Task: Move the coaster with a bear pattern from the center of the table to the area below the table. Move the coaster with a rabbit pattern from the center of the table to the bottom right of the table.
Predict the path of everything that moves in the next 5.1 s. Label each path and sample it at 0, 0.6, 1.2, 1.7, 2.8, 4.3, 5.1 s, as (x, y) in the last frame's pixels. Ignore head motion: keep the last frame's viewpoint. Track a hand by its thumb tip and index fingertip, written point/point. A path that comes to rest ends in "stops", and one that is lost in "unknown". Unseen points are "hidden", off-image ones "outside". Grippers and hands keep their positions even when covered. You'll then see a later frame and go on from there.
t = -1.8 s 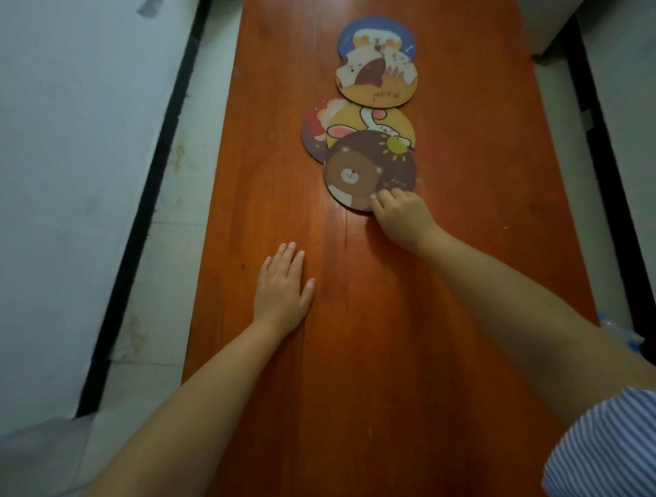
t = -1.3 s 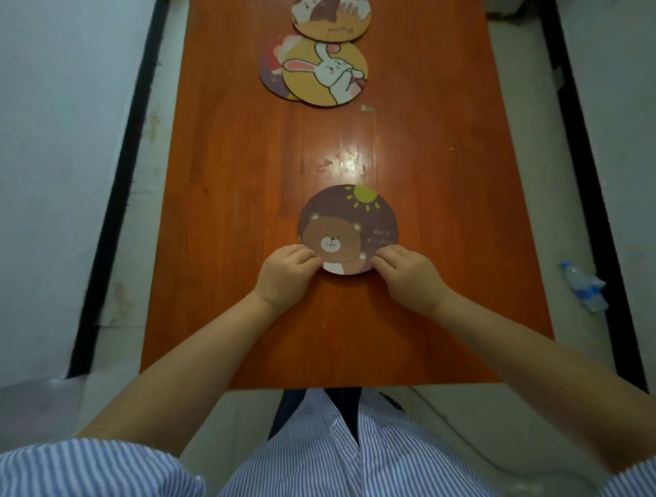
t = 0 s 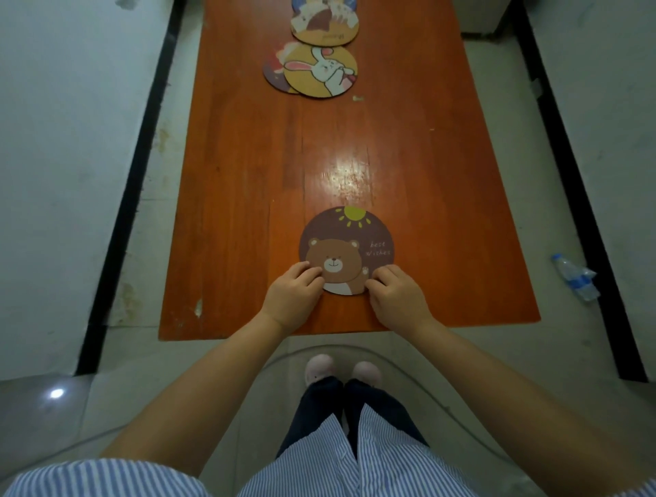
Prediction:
yellow rabbit coaster: (321, 69) (321, 69) (321, 69) (322, 69) (287, 80) (280, 111) (257, 111)
purple coaster with small pink bear: (276, 68) (276, 68) (276, 68) (276, 68) (290, 52) (303, 56) (315, 45)
left hand: (310, 299)/(313, 289) (163, 217)/(167, 216) (137, 117)/(140, 116) (239, 62)/(247, 66) (270, 69)/(260, 62) (314, 31)/(304, 35) (258, 86)/(258, 89)
right hand: (383, 296)/(379, 296) (245, 204)/(249, 205) (219, 117)/(229, 115) (289, 79)/(306, 76) (252, 85)/(252, 95) (277, 135)/(274, 142) (252, 146)/(237, 143)

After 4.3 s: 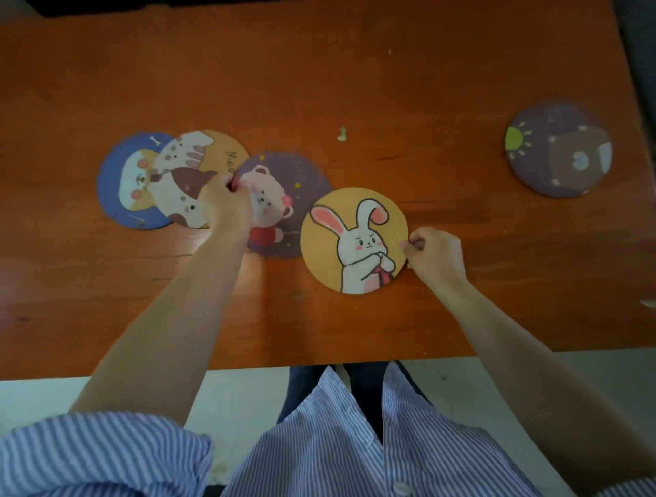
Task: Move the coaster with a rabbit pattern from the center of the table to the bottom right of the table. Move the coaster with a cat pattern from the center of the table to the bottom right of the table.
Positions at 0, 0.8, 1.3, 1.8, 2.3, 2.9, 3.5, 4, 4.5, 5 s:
yellow rabbit coaster: (355, 241) (364, 268) (366, 278) (364, 276) (370, 275) stops
orange Meow cat coaster: (197, 176) (197, 176) (197, 176) (197, 176) (197, 176) (196, 180) (169, 233) (171, 238) (146, 296) (146, 286)
purple coaster with small pink bear: (279, 204) (265, 185) (265, 185) (265, 185) (259, 182) (262, 176) (302, 178) stops
left hand: (235, 188)/(245, 201) (314, 273)/(309, 276) (315, 285)/(309, 280) (313, 280)/(303, 275) (186, 248)/(186, 245) (159, 175)/(156, 176) (151, 278)/(144, 279) (124, 229)/(125, 230) (106, 301)/(90, 309) (109, 297)/(92, 308)
right hand: (402, 239)/(408, 244) (410, 275)/(424, 289) (415, 284)/(423, 295) (410, 278)/(418, 292) (277, 186)/(306, 163) (214, 161)/(217, 151) (202, 204)/(219, 184) (211, 221)/(220, 200) (191, 251)/(188, 238) (188, 237)/(189, 226)

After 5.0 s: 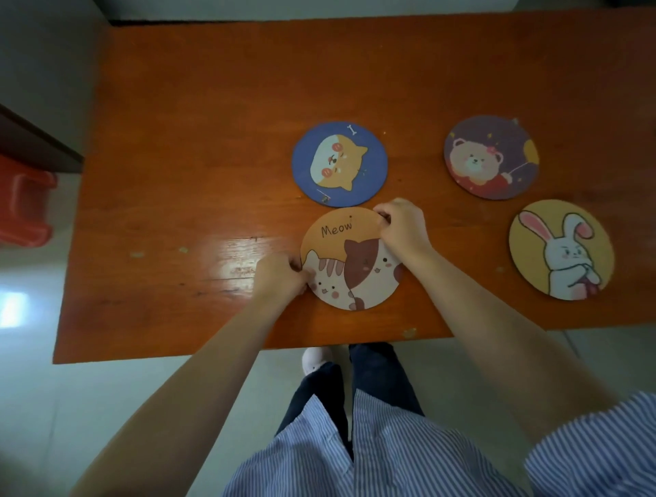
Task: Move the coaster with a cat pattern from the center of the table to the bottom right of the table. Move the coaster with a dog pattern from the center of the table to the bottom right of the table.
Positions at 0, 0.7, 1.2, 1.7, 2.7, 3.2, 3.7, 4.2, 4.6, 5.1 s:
blue dog coaster: (339, 164) (339, 164) (339, 164) (339, 164) (339, 164) (340, 161) (309, 152) (187, 163) (172, 167) (165, 164)
left hand: (310, 270)/(305, 278) (302, 266)/(297, 273) (241, 257)/(239, 255) (83, 246)/(95, 238) (154, 130)/(173, 123) (215, 134)/(236, 131) (228, 127)/(251, 117) (143, 127)/(153, 141) (125, 124)/(139, 144) (121, 118)/(139, 135)
right hand: (382, 214)/(377, 205) (391, 230)/(392, 218) (309, 216)/(313, 210) (142, 216)/(155, 206) (187, 165)/(195, 162) (282, 166)/(308, 171) (266, 164)/(264, 164) (144, 192)/(150, 188) (130, 186)/(133, 184) (125, 166)/(131, 180)

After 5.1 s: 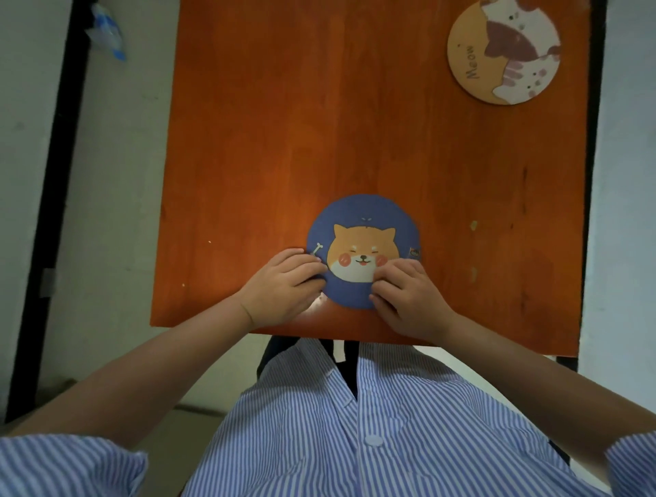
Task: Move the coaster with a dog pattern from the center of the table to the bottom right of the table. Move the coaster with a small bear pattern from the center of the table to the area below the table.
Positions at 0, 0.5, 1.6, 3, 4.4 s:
left hand: (324, 281)/(321, 282) (195, 158)/(200, 145) outside outside outside
right hand: (371, 289)/(378, 291) (245, 134)/(263, 112) outside outside (271, 0)/(275, 12)

